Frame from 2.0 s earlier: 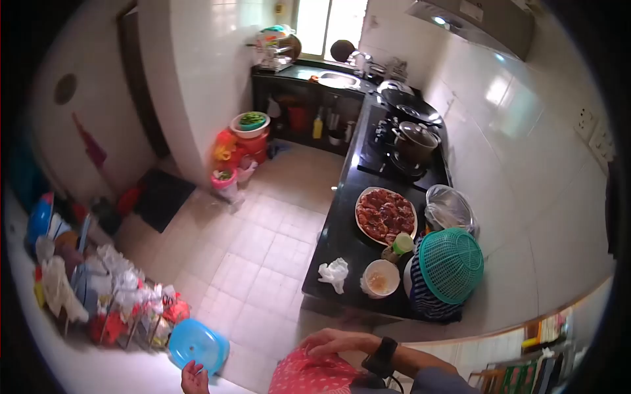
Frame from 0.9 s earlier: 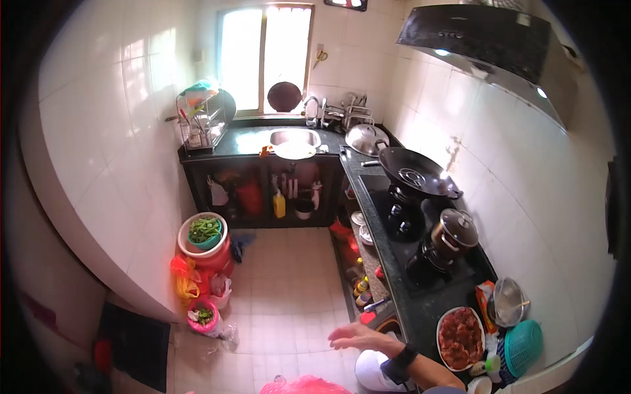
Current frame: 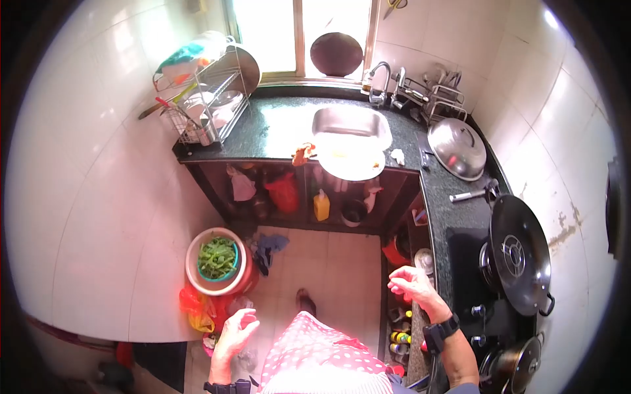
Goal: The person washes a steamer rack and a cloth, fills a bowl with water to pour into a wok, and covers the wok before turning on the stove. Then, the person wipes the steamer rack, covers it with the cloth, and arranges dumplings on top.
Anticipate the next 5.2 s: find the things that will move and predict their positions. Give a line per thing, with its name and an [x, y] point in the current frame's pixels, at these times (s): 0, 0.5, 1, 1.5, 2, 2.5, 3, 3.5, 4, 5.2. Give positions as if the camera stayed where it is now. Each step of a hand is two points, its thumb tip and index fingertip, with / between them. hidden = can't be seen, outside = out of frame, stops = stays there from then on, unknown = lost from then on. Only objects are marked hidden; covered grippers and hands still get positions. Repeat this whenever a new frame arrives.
round perforated steel steamer rack: [351, 160] [350, 154] [348, 159] [339, 131] [349, 130] [356, 127] [356, 125] [355, 127] [346, 120] [360, 124]
pale yellow cloth: [345, 155] [344, 122] [349, 119] [366, 87] [362, 79] [350, 89] [360, 100] [355, 92] [355, 99] [367, 81]
left hand: [258, 324]/[254, 312] [296, 179]/[292, 178] [336, 151]/[337, 151] [334, 123]/[333, 124] [340, 117]/[340, 121] [348, 112]/[350, 116] [345, 109]/[349, 114] [343, 112]/[348, 117] [331, 105]/[337, 109] [340, 115]/[336, 126]
right hand: [393, 278]/[391, 277] [362, 163]/[361, 150] [359, 148]/[356, 145] [378, 104]/[375, 100] [368, 89]/[364, 90] [355, 112]/[354, 111] [360, 124]/[362, 126] [352, 116]/[351, 117] [355, 129]/[353, 123] [370, 109]/[369, 109]

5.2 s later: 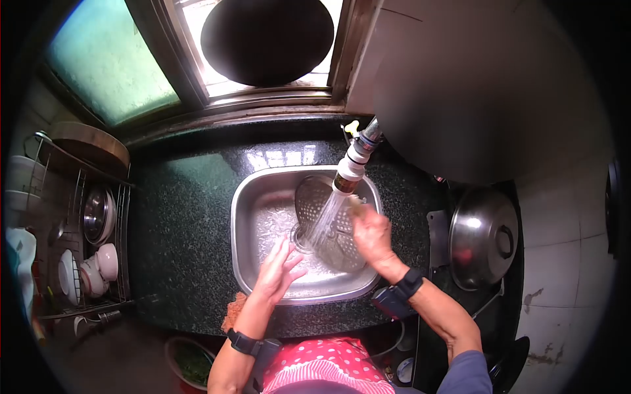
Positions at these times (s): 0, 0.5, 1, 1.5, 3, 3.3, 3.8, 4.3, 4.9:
round perforated steel steamer rack: [330, 224] [302, 236] [309, 227] [318, 248] [298, 241] [304, 228] [289, 217] [215, 220] [217, 236]
pale yellow cloth: [356, 207] [311, 238] [282, 257] [288, 216] [302, 273] [360, 235] [324, 207] [324, 218] [326, 215]
left hand: [287, 246]/[283, 239] [270, 245]/[291, 239] [270, 241]/[293, 235] [273, 253]/[297, 248] [281, 256]/[280, 239] [280, 251]/[280, 238] [269, 240]/[267, 227] [192, 252]/[188, 242] [168, 264]/[163, 260]
right hand: [353, 217]/[351, 213] [316, 251]/[309, 237] [297, 267]/[285, 246] [293, 241]/[287, 221] [310, 282]/[305, 269] [356, 235]/[355, 230] [331, 208]/[326, 206] [329, 214]/[323, 210] [334, 211]/[326, 202]

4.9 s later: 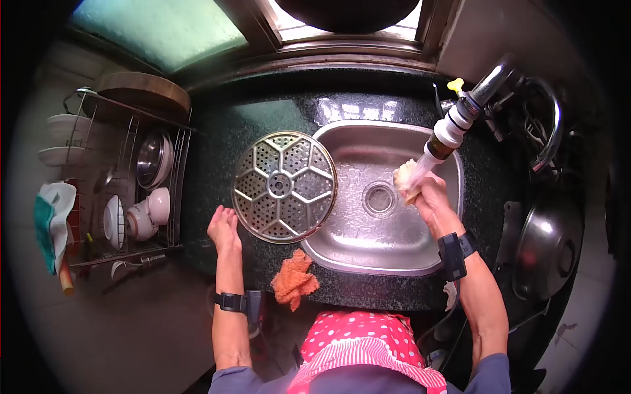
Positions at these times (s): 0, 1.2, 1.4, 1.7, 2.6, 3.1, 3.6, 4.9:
pale yellow cloth: [406, 180] hidden hidden [408, 192] [407, 199] [409, 184] [407, 194] hidden
left hand: [225, 211]/[220, 206] [405, 180]/[421, 171] [401, 186]/[418, 177] [410, 186]/[407, 178] [410, 189]/[411, 191] [388, 180]/[400, 182] [390, 190]/[394, 186] [397, 198]/[406, 194]
right hand: [416, 177]/[409, 166] [398, 174]/[407, 162] [394, 182]/[404, 169] [433, 188]/[436, 174] [451, 218]/[455, 203] [418, 176]/[415, 175] [427, 178]/[426, 172] [396, 193]/[402, 204]

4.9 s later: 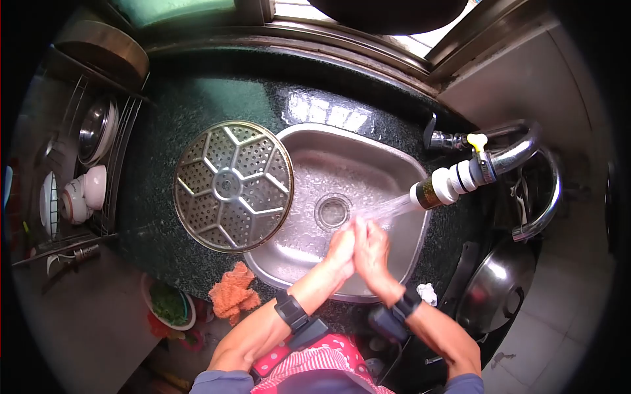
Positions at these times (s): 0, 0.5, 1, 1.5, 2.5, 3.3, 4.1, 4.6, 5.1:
pale yellow cloth: hidden hidden [361, 216] [381, 217] [336, 235] hidden hidden [353, 257] [381, 283]
faucet lever handle: [430, 130] [430, 130] [430, 130] [430, 130] [441, 118] [437, 125] stops
left hand: [358, 223]/[368, 220] [359, 226]/[370, 227] [344, 194]/[359, 192] [376, 207]/[372, 205] [327, 210]/[342, 213] [368, 230]/[350, 222] [362, 243]/[350, 237] [368, 256]/[367, 244] [340, 257]/[354, 251]
right hand: [360, 220]/[362, 232] [358, 216]/[361, 230] [376, 222]/[372, 221] [402, 210]/[401, 198] [441, 142]/[440, 120] [364, 232]/[357, 225] [362, 239]/[360, 234] [372, 250]/[360, 242] [417, 295]/[415, 292]

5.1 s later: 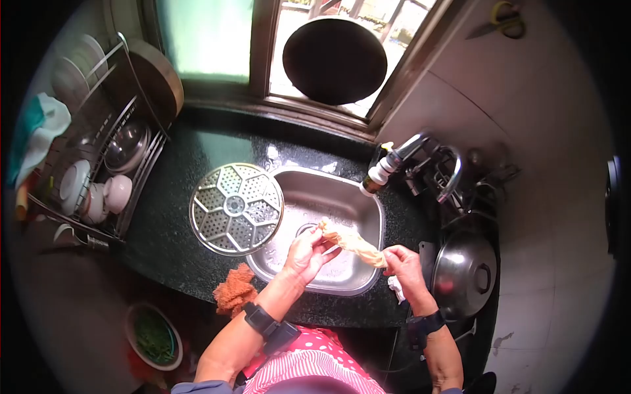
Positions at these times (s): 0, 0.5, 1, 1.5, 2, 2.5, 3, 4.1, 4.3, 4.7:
round perforated steel steamer rack: [236, 209] [236, 209] [236, 209] [236, 209] [236, 209] [236, 209] [236, 209] [263, 200] [276, 199] [298, 209]
pale yellow cloth: [352, 242] [357, 261] [368, 291] [345, 291] [272, 277] [227, 276] [233, 280] stops
orange rag: [235, 290] [235, 290] [235, 290] [191, 273] [138, 258] [139, 247] [203, 222] [281, 181] [264, 202] [261, 191]
left hand: [322, 231]/[330, 228] [346, 252]/[353, 242] [308, 285]/[301, 276] [188, 276]/[188, 267] [255, 284]/[261, 272] [168, 265]/[157, 242] [202, 221]/[204, 211] [228, 195]/[244, 188] [237, 197]/[256, 191] [255, 227]/[266, 204]
right hand: [382, 255]/[380, 256] [385, 268]/[374, 259] [399, 276]/[396, 275] [369, 271]/[368, 269] [281, 255]/[281, 252] [248, 287]/[247, 280] [225, 226]/[231, 211] [275, 222]/[278, 208] [255, 240]/[256, 217] [250, 224]/[245, 198]

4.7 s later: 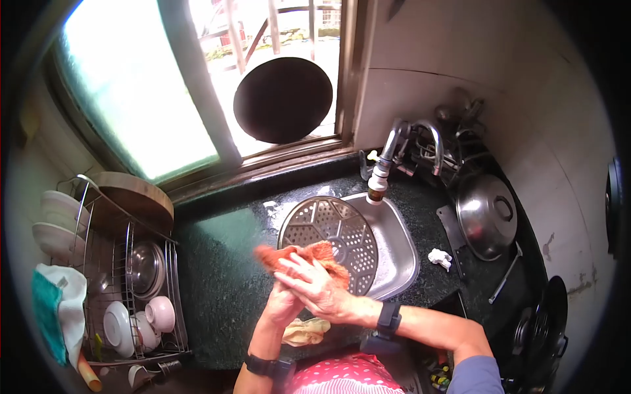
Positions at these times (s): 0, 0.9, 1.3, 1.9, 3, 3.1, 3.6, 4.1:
round perforated steel steamer rack: [328, 247] [308, 243] [322, 255] [293, 249] [293, 267] [292, 268] [321, 289] [226, 289]
orange rag: [304, 259] [352, 270] [391, 242] [305, 275] [351, 224] [366, 252] [385, 326] [396, 287]
left hand: [307, 284]/[302, 260] [288, 279]/[282, 260] [293, 289]/[286, 270] [252, 280]/[280, 269] [240, 290]/[267, 279] [237, 288]/[262, 278] [266, 296]/[279, 288] [203, 321]/[210, 313]
right hand: [301, 284]/[285, 267] [358, 291]/[348, 279] [376, 249]/[373, 234] [293, 311]/[274, 289] [356, 242]/[355, 228] [368, 239]/[363, 230] [382, 277]/[377, 275] [394, 306]/[393, 297]

